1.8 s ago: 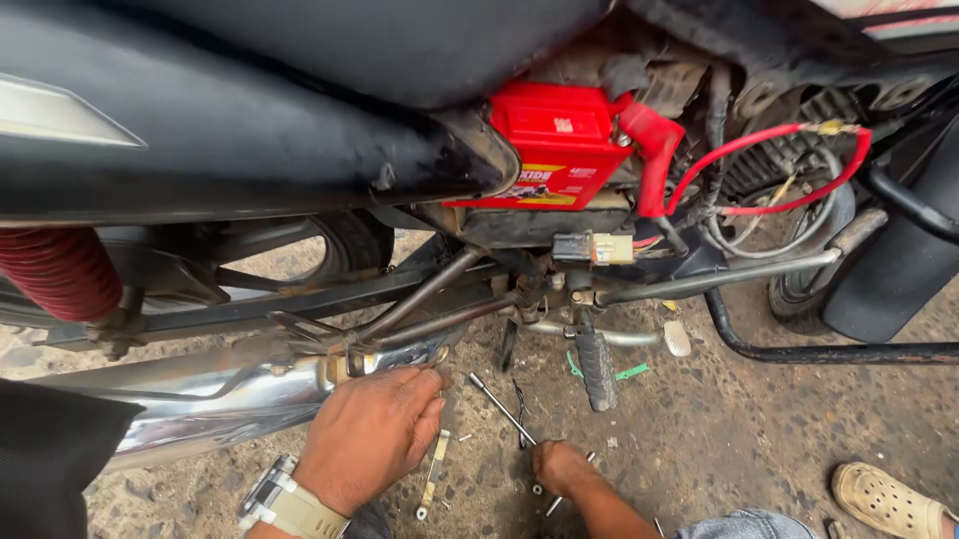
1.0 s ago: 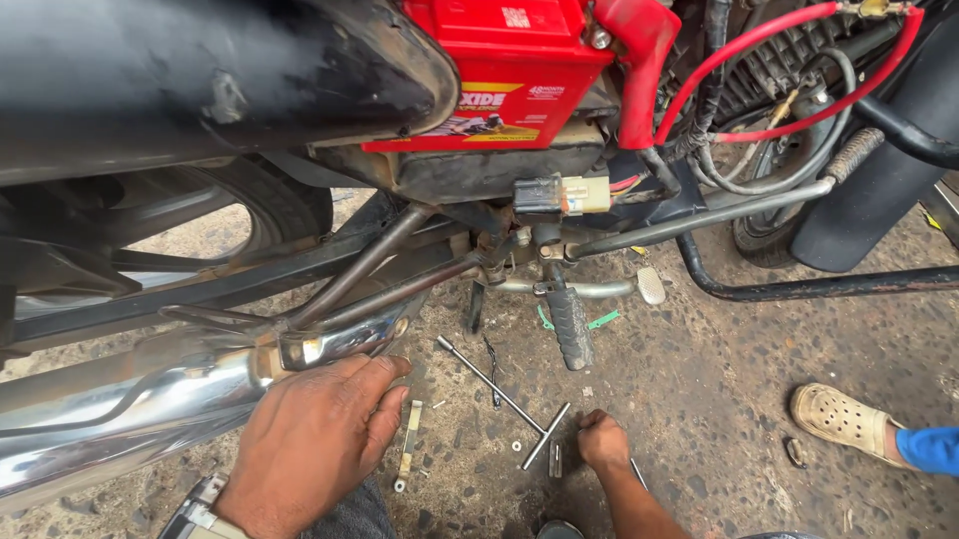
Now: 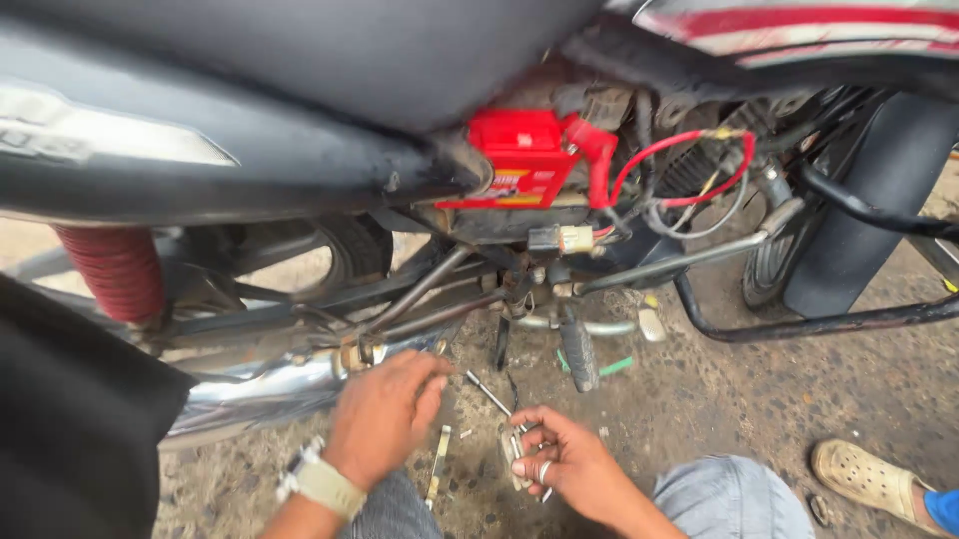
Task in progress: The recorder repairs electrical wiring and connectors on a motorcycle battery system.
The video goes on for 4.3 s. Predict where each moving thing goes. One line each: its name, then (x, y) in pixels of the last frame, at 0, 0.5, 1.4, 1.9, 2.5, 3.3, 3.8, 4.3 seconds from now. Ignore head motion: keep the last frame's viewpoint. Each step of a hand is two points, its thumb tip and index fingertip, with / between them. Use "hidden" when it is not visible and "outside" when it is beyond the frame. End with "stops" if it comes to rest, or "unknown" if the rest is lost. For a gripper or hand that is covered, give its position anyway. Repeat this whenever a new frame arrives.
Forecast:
translucent plastic fuse holder: (515, 455) (520, 418) (543, 400) (544, 406) (529, 420) (528, 426) (409, 419) (501, 394)
left hand: (442, 385)/(442, 371) (508, 420)/(511, 393) (532, 404)/(537, 396) (533, 405)/(536, 401) (527, 421)/(526, 421) (525, 417)/(536, 413) (417, 416)/(420, 413) (520, 403)/(510, 348)
right hand: (517, 475)/(511, 429) (536, 449)/(520, 390) (563, 413)/(561, 391) (564, 417)/(555, 376) (556, 441)/(548, 387) (563, 428)/(555, 396) (692, 475)/(693, 467) (722, 489)/(736, 479)

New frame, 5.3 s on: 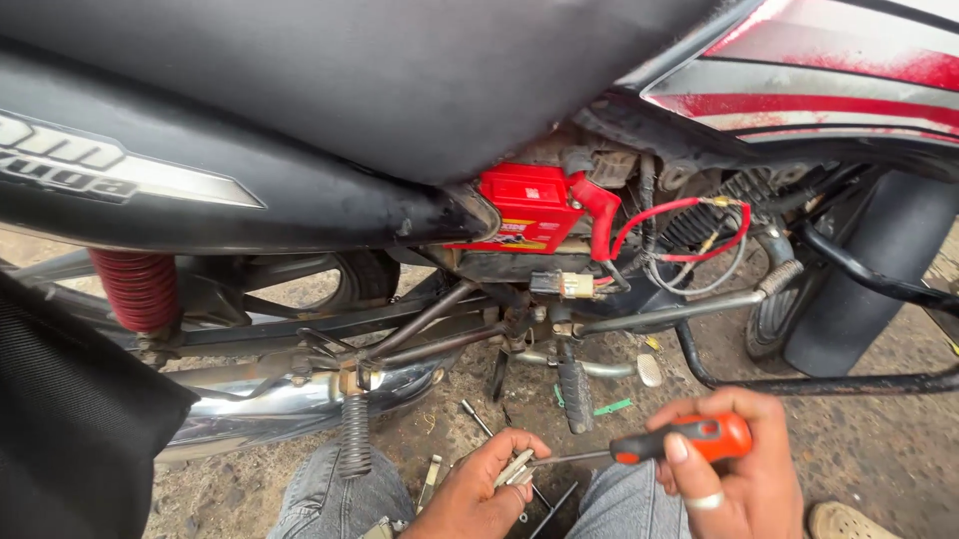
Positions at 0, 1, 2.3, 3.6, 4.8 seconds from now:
translucent plastic fuse holder: (515, 470) (536, 473) (493, 439) (596, 453) hidden
orange and black screwdriver: (652, 446) (696, 437) (595, 470) hidden hidden
left hand: (529, 486)/(544, 456) (530, 507)/(556, 450) (483, 424)/(508, 418) (475, 386)/(515, 402) (484, 380)/(519, 358)
right hand: (678, 442)/(710, 412) (738, 417)/(748, 395) (584, 484)/(589, 452) (598, 412)/(580, 408) (539, 460)/(541, 439)

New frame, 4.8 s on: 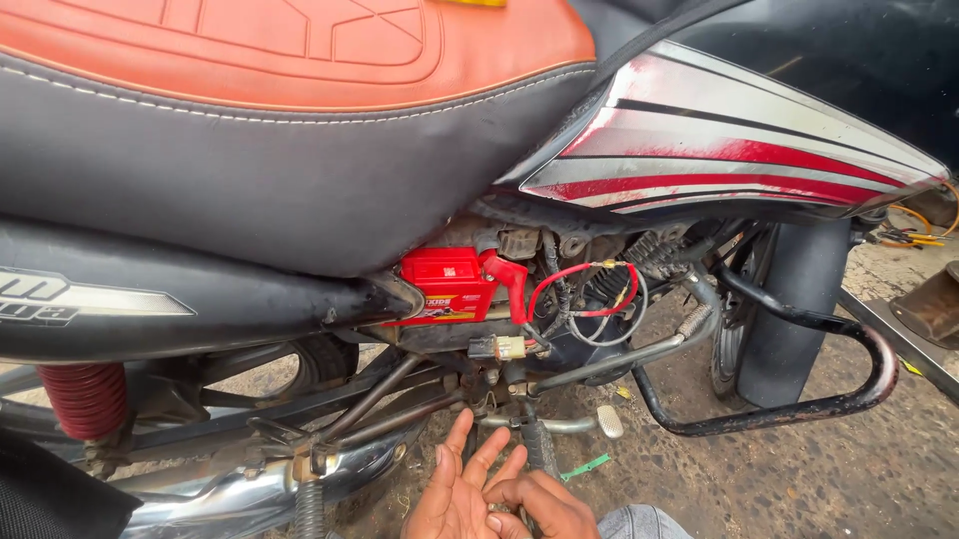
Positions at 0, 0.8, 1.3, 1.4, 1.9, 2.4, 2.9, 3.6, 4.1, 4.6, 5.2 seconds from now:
translucent plastic fuse holder: hidden (671, 448) hidden hidden hidden hidden hidden (616, 460) (579, 422) (584, 412) (602, 321)
looped red wire with brass terminal: (626, 302) (626, 302) (612, 319) (615, 320) (647, 332) (649, 334) (634, 352) (651, 334) stops
left hand: (435, 444)/(470, 416) (597, 298)/(596, 271) (609, 289)/(608, 255) (614, 286)/(610, 264) (607, 298)/(603, 287) (624, 322)/(630, 279) (640, 326)/(634, 317) (619, 509)/(602, 445) (553, 429)/(556, 420) (561, 400)/(569, 409) (597, 290)/(596, 265)
right hand: (495, 517)/(496, 496) (658, 386)/(647, 368) (629, 271)/(618, 265) (625, 278)/(617, 274) (685, 304)/(663, 305) (669, 313)/(653, 316) (652, 324)/(636, 331) (637, 416)/(613, 379) (630, 421)/(598, 428) (616, 409)/(593, 408) (614, 314)/(601, 332)

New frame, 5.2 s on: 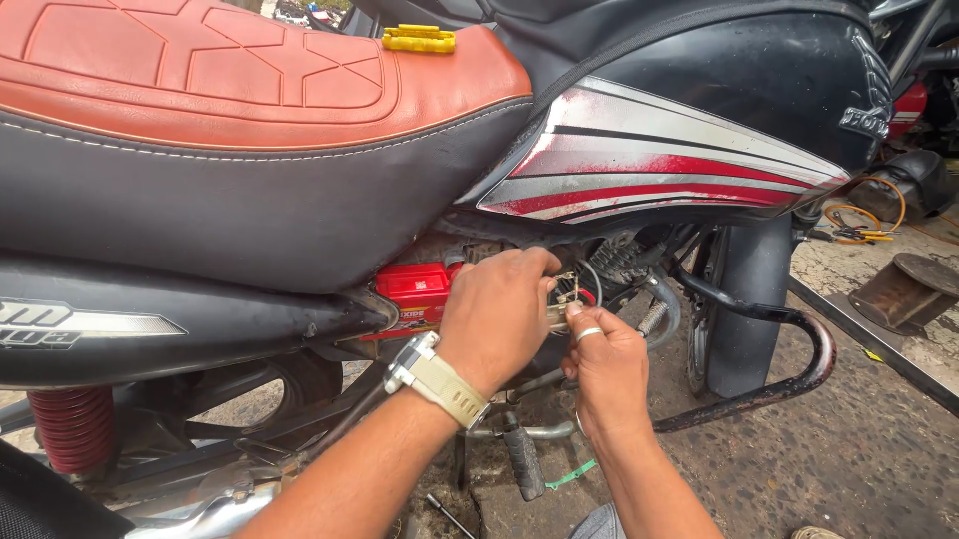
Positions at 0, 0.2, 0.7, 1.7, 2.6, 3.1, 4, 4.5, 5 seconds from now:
translucent plastic fuse holder: (560, 314) (566, 302) (559, 320) (567, 331) (525, 296) (553, 309) (553, 310) (554, 323) (563, 318)
small glass fuse: hidden hidden hidden (638, 329) hidden hidden hidden (623, 434) (607, 524)
small glass fuse: hidden hidden hidden hidden hidden hidden hidden (631, 449) outside
short red battery lead: hidden hidden hidden (557, 314) hidden hidden hidden (516, 318) (519, 315)
looped red wire with brass terminal: (586, 296) (586, 296) hidden hidden (571, 317) hidden hidden (596, 327) (615, 319)
left hand: (550, 287)/(548, 265) (545, 297)/(541, 290) (541, 321)/(528, 296) (539, 325)/(535, 326) (500, 299)/(497, 303) (529, 313)/(522, 309) (558, 324)/(554, 305) (553, 322)/(548, 313) (564, 321)/(558, 312)
right hand: (573, 309)/(563, 326) (597, 292)/(584, 307) (591, 307)/(574, 317) (657, 332)/(644, 327) (571, 331)/(571, 318) (576, 316)/(589, 310) (573, 312)/(570, 308) (646, 404)/(612, 391) (617, 524)/(600, 483)

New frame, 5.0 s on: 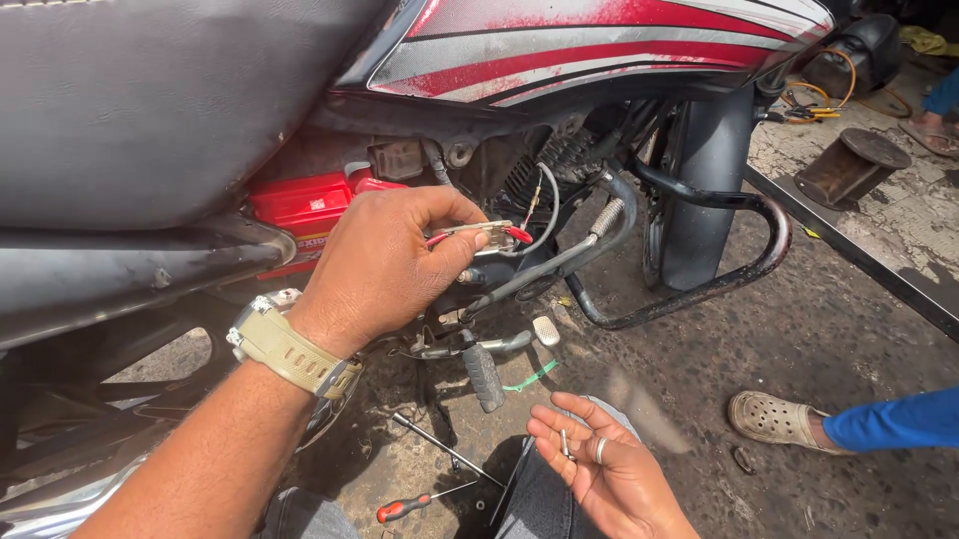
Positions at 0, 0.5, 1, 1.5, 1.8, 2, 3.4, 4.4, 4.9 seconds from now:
translucent plastic fuse holder: (485, 237) (470, 224) (475, 241) (469, 239) (469, 238) (458, 232) (444, 236) (433, 222) (438, 224)
small glass fuse: (563, 440) (545, 445) (550, 462) (563, 450) (527, 282) (475, 224) (452, 229) (442, 218) (445, 215)
small glass fuse: (569, 455) (570, 474) (571, 493) hidden hidden hidden hidden hidden hidden
short red battery lead: (437, 238) (423, 229) (425, 248) (422, 247) hidden hidden hidden hidden (377, 202)
looped red wire with brass terminal: (518, 235) (509, 217) (513, 238) (508, 234) (505, 235) hidden hidden hidden (488, 221)
left hand: (486, 240)/(481, 229) (472, 222)/(469, 218) (471, 240)/(469, 232) (466, 235)/(465, 229) (462, 240)/(463, 230) (460, 243)/(458, 228) (423, 247)/(417, 234) (394, 225)/(394, 199) (393, 215)/(400, 195)
right hand: (574, 439)/(556, 401) (555, 449)/(542, 431) (563, 454)/(542, 432) (572, 452)/(548, 423) (538, 298)/(536, 278) (490, 239)/(488, 220) (469, 232)/(472, 221) (464, 222)/(470, 215) (507, 193)/(494, 182)

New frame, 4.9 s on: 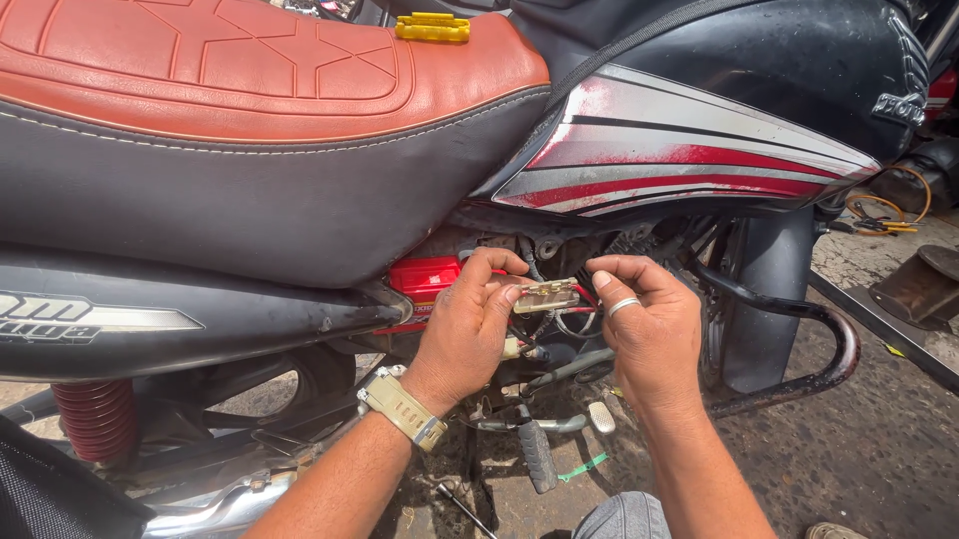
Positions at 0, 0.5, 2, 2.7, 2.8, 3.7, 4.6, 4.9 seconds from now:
translucent plastic fuse holder: (545, 295) (551, 297) (552, 304) (557, 306) (554, 307) (565, 315) (581, 317) (580, 319)
small glass fuse: (551, 289) (557, 290) (552, 295) (555, 297) (553, 298) (563, 304) (583, 310) (581, 310)
short red battery lead: (501, 273) hidden (533, 295) (533, 299) (531, 301) (545, 303) hidden hidden
left hand: (512, 284)/(518, 269) (520, 284)/(535, 283) (530, 295)/(515, 297) (524, 302)/(522, 297) (525, 300)/(523, 294) (535, 301)/(543, 285) (565, 311)/(555, 307) (565, 312)/(552, 306)
right hand: (601, 277)/(590, 268) (588, 295)/(574, 292) (565, 304)/(558, 302) (569, 307)/(566, 305) (568, 307)/(565, 305) (570, 319)/(571, 323) (592, 326)/(588, 325) (589, 322)/(588, 323)

